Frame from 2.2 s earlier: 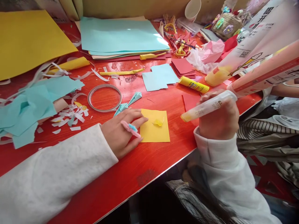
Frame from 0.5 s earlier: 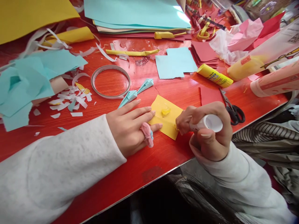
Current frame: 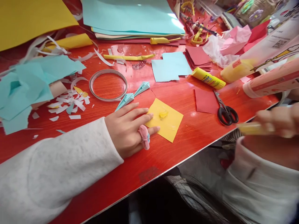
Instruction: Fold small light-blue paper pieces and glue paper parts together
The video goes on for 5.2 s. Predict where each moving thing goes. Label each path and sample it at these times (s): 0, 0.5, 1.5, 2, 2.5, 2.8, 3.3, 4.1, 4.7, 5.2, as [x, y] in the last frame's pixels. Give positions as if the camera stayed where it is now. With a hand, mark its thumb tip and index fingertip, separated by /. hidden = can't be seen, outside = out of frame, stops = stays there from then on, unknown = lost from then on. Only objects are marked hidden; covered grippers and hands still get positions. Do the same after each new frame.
translucent white glue stick with yellow tip: [225, 120] [261, 115] [204, 104] [167, 122] [169, 125] [165, 120] [167, 125] [263, 94] [163, 70] [153, 77]
small yellow paper square: [164, 119] [159, 120] [157, 127] [156, 131] stops
folded light-blue paper cone: [142, 88] [142, 88] [142, 88] [142, 88] [142, 88] [142, 88] [142, 88] [145, 89] [145, 94] [143, 95]
left hand: [150, 136]/[160, 128] [146, 130]/[153, 115] [148, 129]/[153, 108] [167, 137]/[160, 117] unknown

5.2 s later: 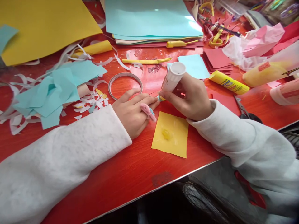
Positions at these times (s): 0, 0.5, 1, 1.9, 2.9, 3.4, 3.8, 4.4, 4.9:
translucent white glue stick with yellow tip: [171, 80] [183, 77] [187, 70] [198, 63] [189, 69] [185, 72] [186, 73] [190, 104] [204, 82]
folded light-blue paper cone: [159, 98] [160, 97] [161, 94] [161, 95] [160, 104] [156, 104] [154, 104] [143, 102] [143, 102]
left hand: [151, 113]/[163, 102] [151, 112]/[161, 102] [151, 113]/[161, 101] [152, 112]/[161, 100] [161, 104]/[159, 102] [159, 98]/[159, 103] [157, 104]/[157, 97] [145, 102]/[153, 88] [148, 101]/[152, 102]
right hand: [159, 94]/[166, 90] [168, 84]/[173, 82] [184, 66]/[179, 74] [203, 52]/[199, 52] [191, 57]/[188, 65] [188, 60]/[182, 65] [188, 68]/[196, 57] [193, 108]/[195, 94] [192, 91]/[199, 83]

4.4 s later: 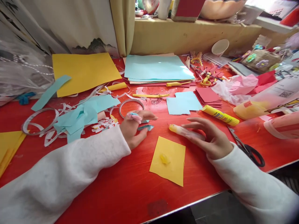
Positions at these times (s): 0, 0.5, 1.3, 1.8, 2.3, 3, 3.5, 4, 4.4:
translucent white glue stick with yellow tip: [187, 133] [195, 117] [186, 108] [175, 113] [173, 116] [168, 109] stops
folded light-blue paper cone: [146, 128] [146, 128] [158, 136] [158, 136] [160, 129] [164, 119] [155, 123] stops
folded light-blue paper cone: hidden [148, 119] [148, 119] hidden hidden hidden hidden [139, 123] [144, 123]
left hand: [148, 128]/[155, 118] [151, 128]/[154, 128] [155, 134]/[149, 132] [152, 135]/[148, 133] [152, 129]/[150, 129] [157, 127]/[156, 109] [145, 123]/[143, 120] [139, 124]/[135, 120] [142, 124]/[138, 121]
right hand: [190, 136]/[190, 124] [186, 122]/[191, 117] [176, 114]/[177, 104] [172, 118]/[175, 109] [174, 118]/[175, 107] [163, 120]/[162, 125] [157, 126]/[154, 127] [157, 125]/[155, 127] [157, 125]/[160, 130]

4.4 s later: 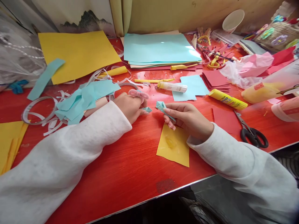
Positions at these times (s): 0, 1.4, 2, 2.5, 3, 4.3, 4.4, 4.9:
translucent white glue stick with yellow tip: [172, 87] [172, 87] [172, 87] [172, 87] [172, 87] [247, 79] [204, 92] [179, 102]
small yellow paper square: [174, 144] [174, 144] [174, 144] [174, 144] [174, 144] [173, 121] stops
folded light-blue paper cone: [163, 109] hidden [159, 114] [161, 113] [195, 113] [203, 109] stops
folded light-blue paper cone: [147, 110] [151, 120] [148, 113] [149, 110] hidden [139, 111] stops
left hand: [145, 111]/[141, 108] [154, 109]/[153, 112] [145, 112]/[144, 110] [148, 104]/[147, 104] [158, 120]/[155, 116] [159, 141]/[169, 131] [160, 145]/[169, 132] [161, 147]/[169, 133]
right hand: [163, 110]/[165, 115] [164, 108]/[158, 109] [165, 108]/[164, 110] [163, 113]/[164, 111] [203, 114]/[207, 109] [230, 82]/[223, 76] [207, 90]/[202, 85] [172, 110]/[174, 105]

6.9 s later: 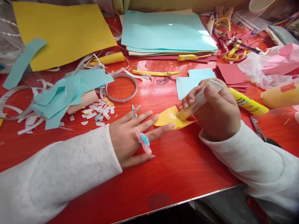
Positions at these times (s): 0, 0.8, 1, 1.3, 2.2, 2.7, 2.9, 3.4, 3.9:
translucent white glue stick with yellow tip: [200, 101] [243, 84] [232, 90] [200, 113] [220, 104] [200, 110] [202, 109] [202, 107] [253, 89]
small yellow paper square: [175, 118] [202, 99] [189, 112] [169, 133] [179, 126] [168, 133] [171, 136] [173, 137] [170, 136]
left hand: [153, 151]/[171, 126] [153, 142]/[165, 123] [151, 134]/[160, 116] [149, 129]/[158, 120] [138, 124]/[150, 122] [153, 140]/[153, 139] stops
right hand: [205, 87]/[201, 89] [267, 67]/[249, 78] [269, 73]/[251, 80] [203, 120]/[196, 110] [245, 104]/[231, 99] [218, 105]/[209, 106] [224, 101]/[215, 104] [226, 96]/[215, 98] outside/[296, 68]

